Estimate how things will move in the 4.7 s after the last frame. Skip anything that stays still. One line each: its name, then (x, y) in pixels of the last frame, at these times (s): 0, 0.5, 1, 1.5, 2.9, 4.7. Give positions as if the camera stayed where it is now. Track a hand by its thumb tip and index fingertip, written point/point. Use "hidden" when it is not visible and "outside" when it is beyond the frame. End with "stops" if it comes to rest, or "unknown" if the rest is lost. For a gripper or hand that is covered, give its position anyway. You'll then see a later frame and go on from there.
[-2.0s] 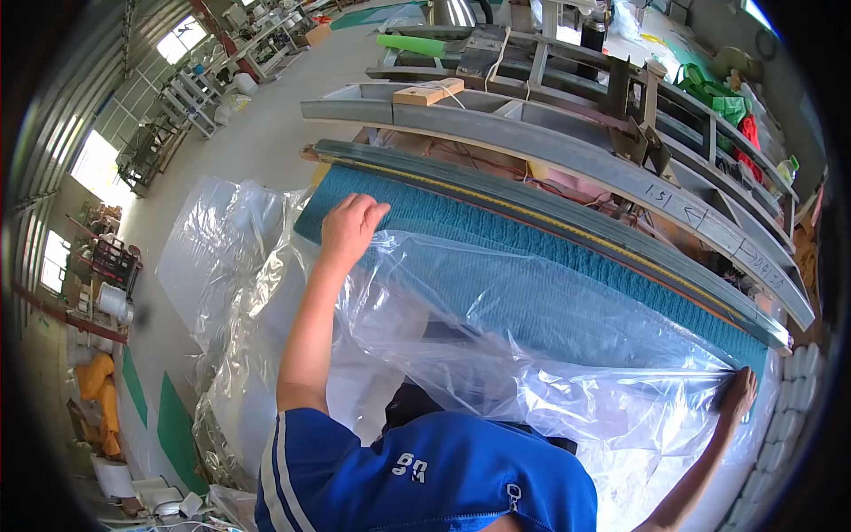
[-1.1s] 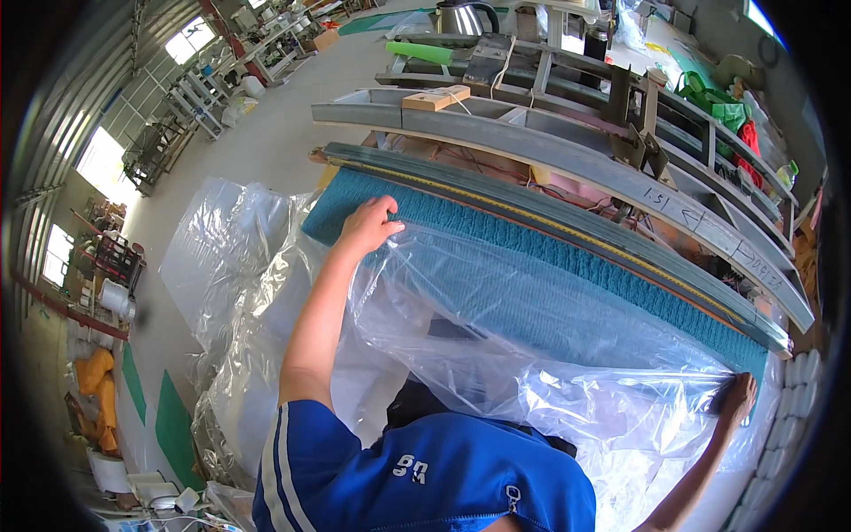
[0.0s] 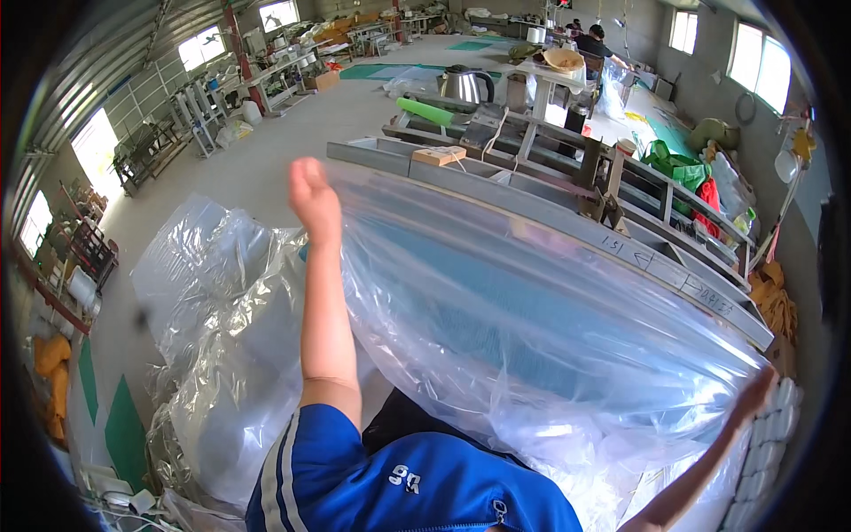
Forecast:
clear plastic bag: (532, 326) (524, 336) (519, 335) (536, 368) (538, 370) (470, 293)
left hand: (324, 165)/(329, 168) (381, 198)/(373, 203) (370, 200)/(361, 205) (427, 230)/(433, 238) (450, 320)/(458, 312) (207, 243)/(200, 223)
right hand: (756, 373)/(759, 367) (710, 339)/(714, 339) (721, 345)/(724, 353) (724, 408)/(728, 411) (635, 213)/(628, 223) unknown

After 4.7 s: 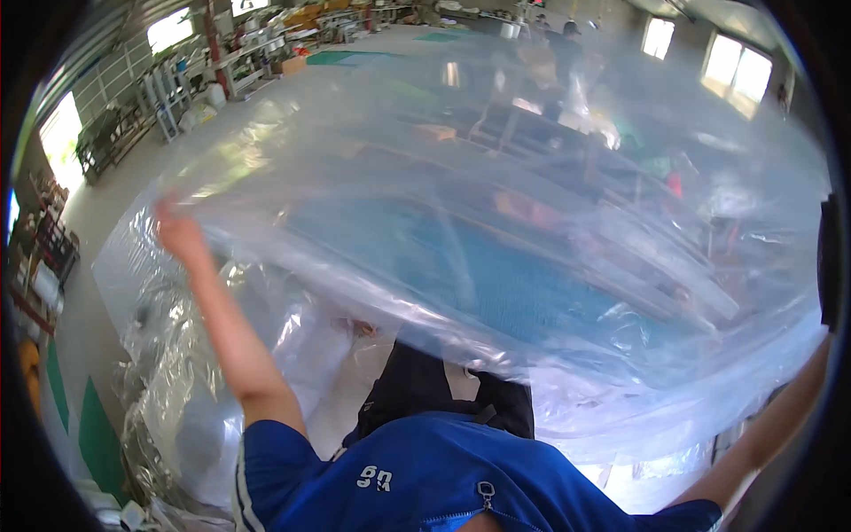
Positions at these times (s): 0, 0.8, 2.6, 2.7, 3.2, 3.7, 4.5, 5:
clear plastic bag: (505, 239) (495, 356) (482, 368) (486, 359) (494, 355) (525, 349) (598, 325) (526, 325)
left hand: (189, 213)/(181, 191) (352, 226)/(326, 194) (358, 233)/(354, 231) (363, 216)/(361, 219) (382, 217)/(382, 211) (385, 203)/(383, 203) (273, 134)/(273, 132) (321, 177)/(319, 174)
right hand: (800, 232)/(805, 229) (700, 381)/(704, 378) (703, 398)/(701, 401) (707, 393)/(704, 395) (705, 375)/(702, 380) (705, 379)/(703, 378) (747, 317)/(745, 319) (684, 315)/(686, 312)

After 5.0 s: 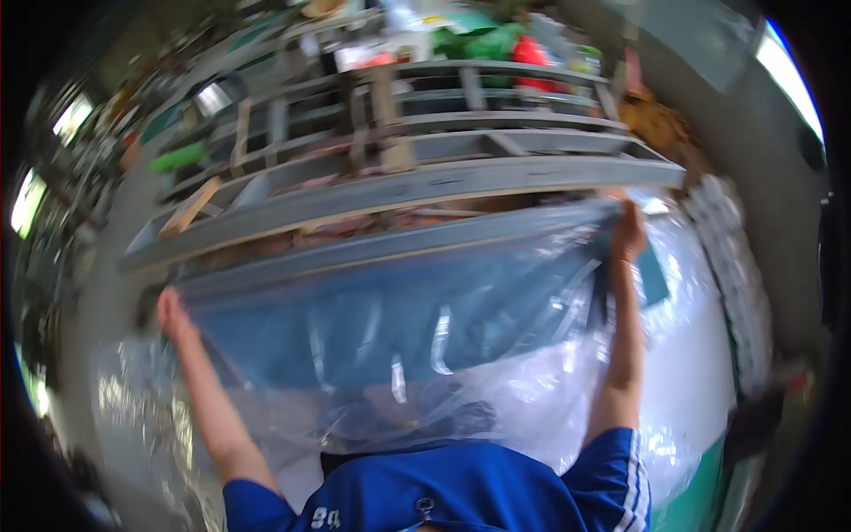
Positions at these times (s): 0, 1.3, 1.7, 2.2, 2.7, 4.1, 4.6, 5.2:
clear plastic bag: (419, 339) (423, 368) (423, 371) (387, 388) (416, 372) (390, 381) (386, 363) (365, 364)
left hand: (174, 290)/(172, 287) (217, 306)/(215, 311) (242, 308)/(232, 309) (221, 350)/(203, 342) (236, 337)/(234, 323) (210, 330)/(190, 322) (209, 312)/(203, 312) (156, 312)/(165, 316)
right hand: (627, 209)/(628, 203) (671, 263)/(671, 263) (586, 286)/(590, 262) (552, 312)/(553, 306) (638, 267)/(641, 269) (627, 277)/(630, 279) (624, 274)/(627, 276) (631, 279)/(634, 281)

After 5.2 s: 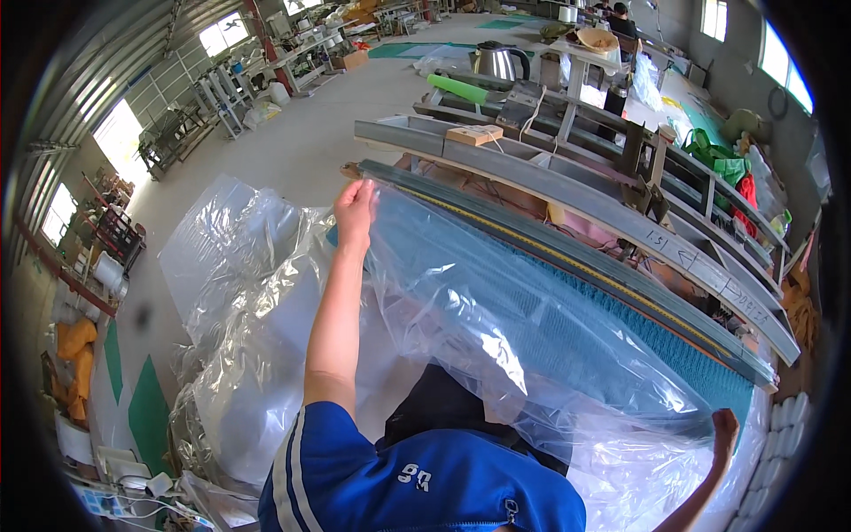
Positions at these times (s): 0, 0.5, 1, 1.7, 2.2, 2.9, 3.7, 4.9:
clear plastic bag: (532, 346) (542, 371) (629, 363) (591, 397) (566, 334) (549, 327) (553, 351) (634, 428)
left hand: (370, 182)/(375, 191) (387, 218)/(389, 231) (303, 143)/(307, 145) (305, 185)/(307, 187) (387, 168)/(389, 169) (401, 177)/(392, 182) (328, 179)/(330, 182) (566, 314)/(587, 257)
right hand: (719, 416)/(719, 420) (731, 405)/(729, 409) (789, 399)/(787, 404) (739, 410)/(732, 418) (756, 370)/(762, 363) (755, 362)/(756, 375) (726, 375)/(723, 386) (635, 346)/(641, 341)

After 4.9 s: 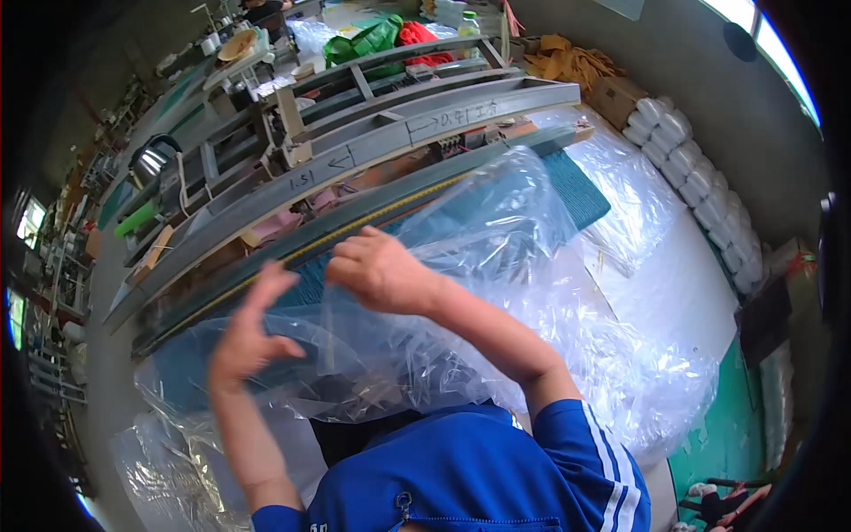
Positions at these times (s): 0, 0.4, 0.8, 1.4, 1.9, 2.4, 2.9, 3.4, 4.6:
clear plastic bag: (439, 326) (429, 318) (434, 314) (453, 333) (421, 370) (381, 387) (345, 430) (337, 465) (382, 405)
left hand: (281, 324)/(253, 269) (325, 355)/(329, 351) (319, 367)/(320, 365) (272, 356)/(250, 341) (311, 476)/(293, 468) (309, 421)/(305, 417) (253, 501)/(264, 492) (197, 500)/(196, 491) (276, 440)/(285, 447)
right hand: (354, 279)/(349, 273) (489, 173)/(511, 155) (486, 177)/(482, 178) (589, 177)/(592, 171) (614, 252)/(613, 248) (481, 296)/(475, 292) (495, 308)/(490, 293) (571, 260)/(563, 256) (413, 303)/(403, 287)

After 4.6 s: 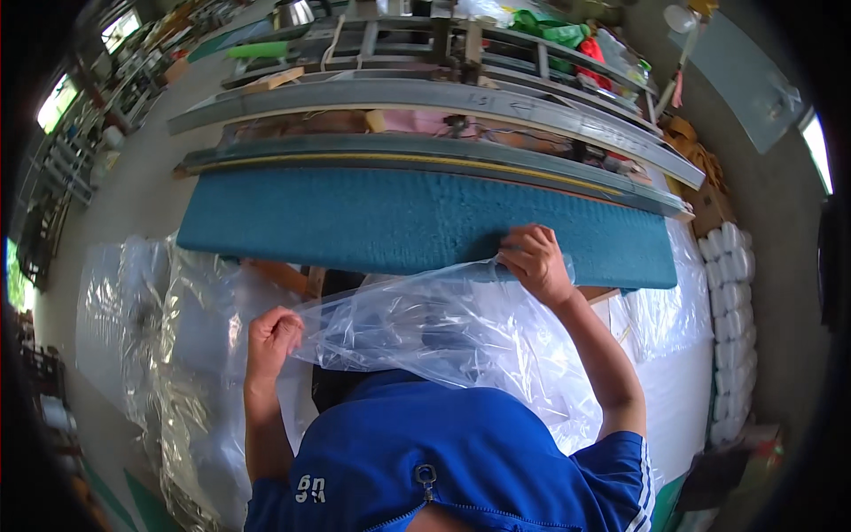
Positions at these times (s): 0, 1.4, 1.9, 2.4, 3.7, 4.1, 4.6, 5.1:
clear plastic bag: (445, 332) (295, 366) (273, 363) (290, 348) stops
large translucent plastic sheet: (219, 372) (212, 387) (201, 379) (144, 338) (308, 306) (334, 298) (429, 292) (419, 290)
left hand: (297, 316)/(302, 328) (215, 401)/(218, 408) (159, 425)/(164, 421) (150, 176)/(145, 166) (240, 198)/(219, 199) (224, 203)/(207, 195) (232, 210)/(219, 200) (317, 249)/(313, 214)
right hand: (505, 262)/(506, 244) (340, 331)/(342, 331) (321, 347)/(324, 345) (193, 213)/(189, 213) (585, 226)/(582, 210) (661, 256)/(669, 252) (639, 245)/(650, 240) (548, 337)/(539, 329)

